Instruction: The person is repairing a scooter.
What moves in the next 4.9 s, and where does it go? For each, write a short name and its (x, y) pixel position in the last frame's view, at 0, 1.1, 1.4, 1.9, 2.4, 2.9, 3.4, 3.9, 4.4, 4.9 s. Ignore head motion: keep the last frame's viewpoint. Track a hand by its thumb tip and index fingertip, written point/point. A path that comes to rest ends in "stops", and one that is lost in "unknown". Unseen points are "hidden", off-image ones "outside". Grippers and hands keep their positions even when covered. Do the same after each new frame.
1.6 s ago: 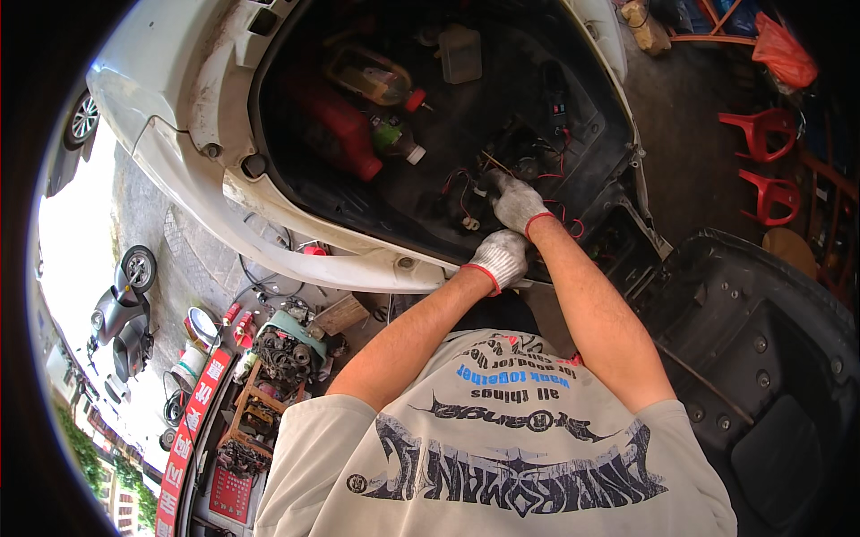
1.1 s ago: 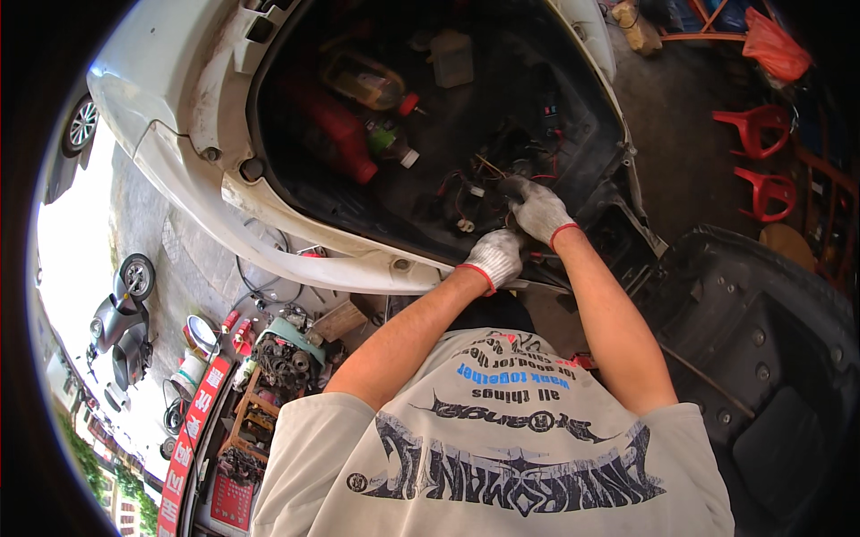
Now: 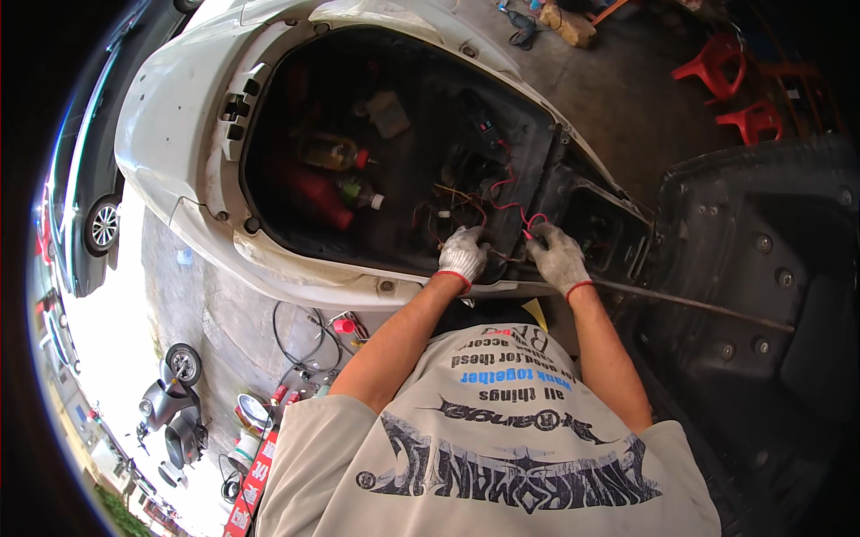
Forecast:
red multimeter test probe with lead: (528, 235) (535, 230) (534, 232) (535, 235) (532, 238) (532, 236) (532, 236) (528, 237) (490, 229) (495, 236)
wiring harness with white connector: (480, 242) (489, 246) (488, 245) (487, 244) (484, 243) (483, 241) (477, 235) (473, 235) (468, 237) (445, 248)
left hand: (487, 244)/(481, 235) (496, 250)/(486, 239) (494, 248)/(487, 238) (484, 248)/(486, 237) (482, 248)/(484, 237) (485, 245)/(484, 237) (483, 240)/(478, 232) (477, 236)/(474, 230) (474, 236)/(466, 227) (423, 207)/(421, 203)
right hand: (531, 243)/(536, 233) (540, 236)/(540, 231) (538, 240)/(539, 233) (538, 244)/(540, 237) (535, 246)/(538, 239) (537, 245)/(540, 236) (534, 245)/(538, 238) (518, 242)/(530, 233) (484, 239)/(494, 223) (486, 243)/(497, 229)

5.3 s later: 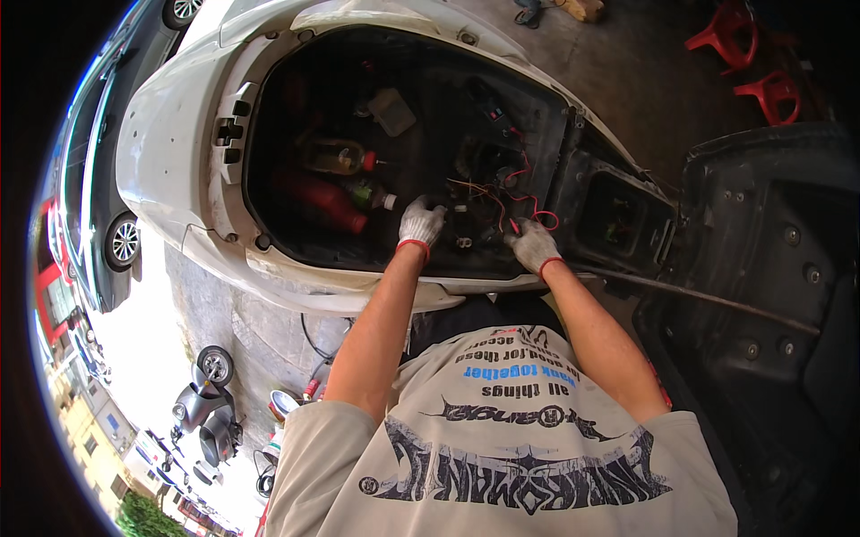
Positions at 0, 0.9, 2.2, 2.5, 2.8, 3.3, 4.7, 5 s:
red multimeter test probe with lead: (515, 227) (536, 233) (505, 228) (506, 229) (504, 228) (503, 229) (513, 214) (517, 209)
wiring harness with white connector: (464, 243) (494, 230) stops
left hand: (444, 206)/(439, 204) (487, 231)/(488, 226) (491, 244)/(490, 226) (485, 244)/(491, 226) (492, 238)/(492, 227) (488, 244)/(491, 227) stops
right hand: (508, 236)/(519, 220) (527, 244)/(536, 231) (507, 240)/(512, 229) (509, 240)/(513, 229) (511, 239)/(512, 230) (514, 239)/(513, 232) (515, 226)/(521, 221) (511, 218)/(518, 218)

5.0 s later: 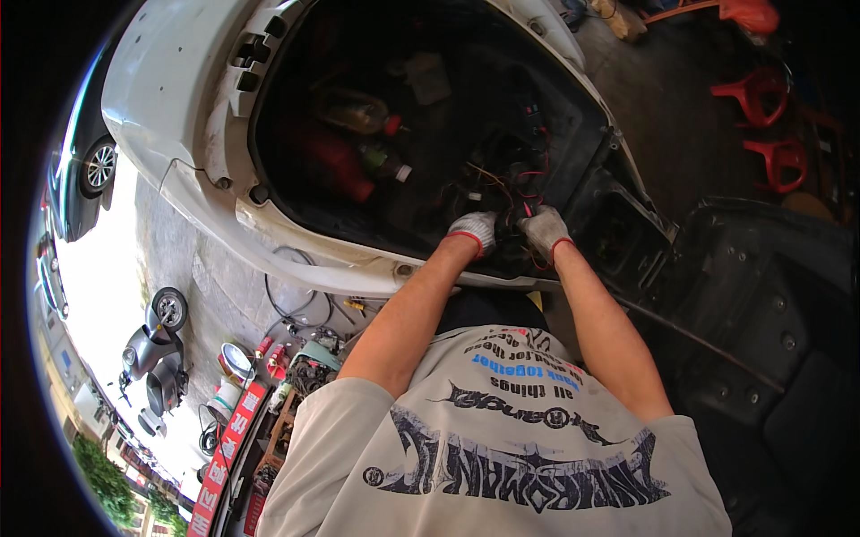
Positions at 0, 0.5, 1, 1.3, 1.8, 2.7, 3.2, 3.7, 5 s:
red multimeter test probe with lead: (527, 208) (518, 207) (515, 215) (513, 215) (513, 214) (512, 213) (611, 203) (592, 275) (571, 150)
wiring harness with white connector: (496, 220) (497, 219) (497, 218) (498, 218) (498, 217) (500, 216) (503, 218) (467, 230) (467, 230)
left hand: (492, 237)/(493, 219) (493, 240)/(496, 218) (498, 239)/(494, 219) (497, 239)/(493, 219) (500, 238)/(495, 219) (492, 233)/(494, 217) (496, 228)/(496, 220) (491, 298)/(502, 288) (374, 332)/(375, 325)
right hand: (520, 216)/(525, 217) (511, 214)/(519, 202) (512, 224)/(517, 212) (514, 224)/(518, 218) (513, 224)/(517, 217) (514, 222)/(515, 211) (591, 206)/(588, 197) (577, 273)/(576, 263) (565, 157)/(569, 151)

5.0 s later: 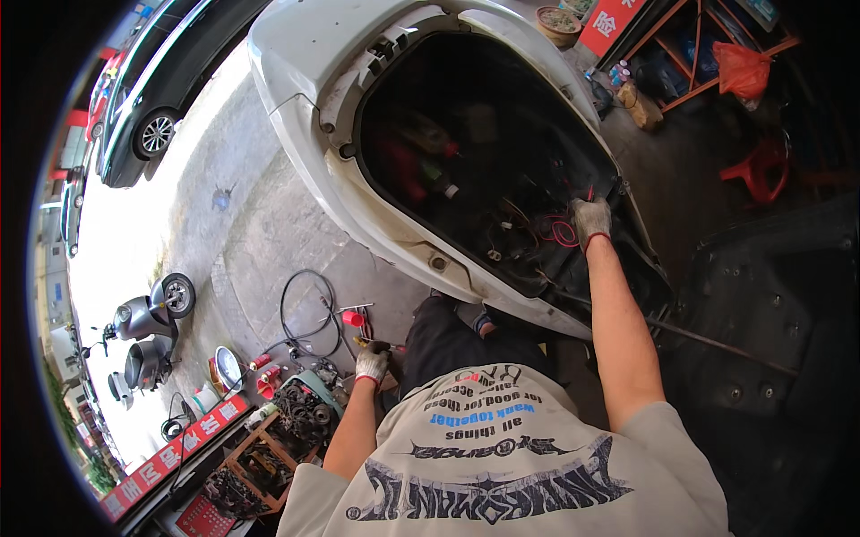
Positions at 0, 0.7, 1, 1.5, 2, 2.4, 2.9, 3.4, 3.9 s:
red multimeter test probe with lead: (590, 195) (605, 219) (578, 204) (528, 247) (532, 256) (557, 260) (567, 260) hidden hidden
left hand: (387, 348)/(388, 344) (377, 303)/(380, 297) (380, 343)/(381, 337) (392, 415)/(391, 408) (353, 380)/(355, 375) (339, 329)/(343, 325) (371, 300)/(376, 294) (453, 275)/(459, 270) (477, 273)/(484, 268)
right hand: (585, 200)/(589, 196) (592, 222)/(592, 219) (569, 212)/(568, 205) (517, 251)/(524, 236) (525, 262)/(541, 252) (549, 261)/(551, 261) (558, 262)/(565, 255) (566, 282)/(585, 266) (607, 291)/(622, 289)

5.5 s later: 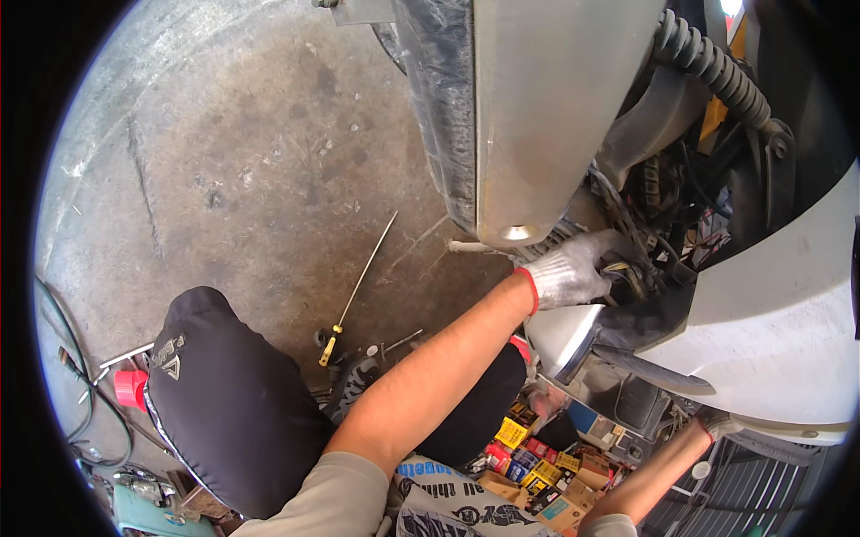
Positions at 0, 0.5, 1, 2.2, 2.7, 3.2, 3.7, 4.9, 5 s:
left hand: (614, 285)/(627, 254) (598, 294)/(596, 275) (588, 295)/(591, 274) (607, 290)/(609, 280) (587, 306)/(590, 300) (622, 290)/(621, 276) (639, 308)/(643, 293) (637, 304)/(629, 292) (638, 305)/(628, 294)

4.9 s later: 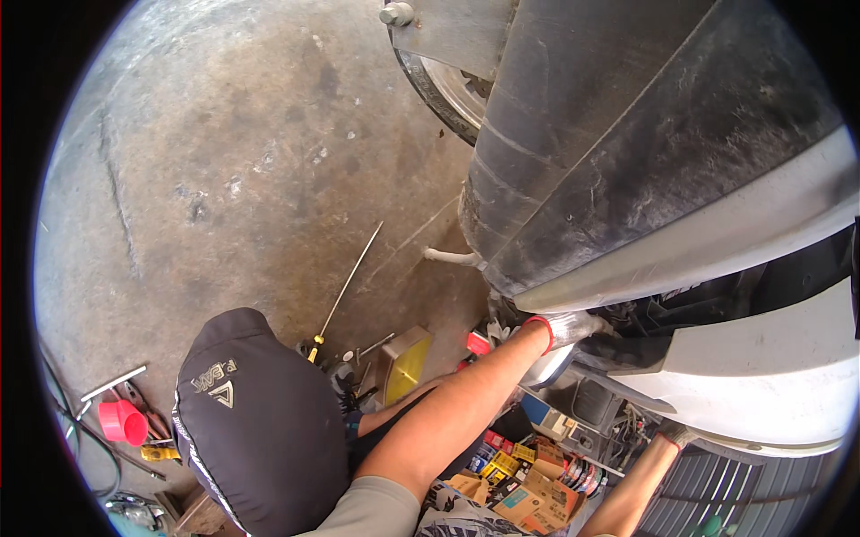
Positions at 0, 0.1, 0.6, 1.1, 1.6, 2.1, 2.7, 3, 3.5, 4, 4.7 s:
left hand: (611, 328)/(602, 315) (611, 329)/(601, 316) (608, 326)/(601, 318) (593, 336)/(609, 345) (605, 336)/(605, 332) (587, 333)/(596, 331) (602, 302)/(597, 302) (596, 301)/(594, 298) (572, 327)/(588, 297) (568, 333)/(589, 301) (569, 316)/(584, 298)

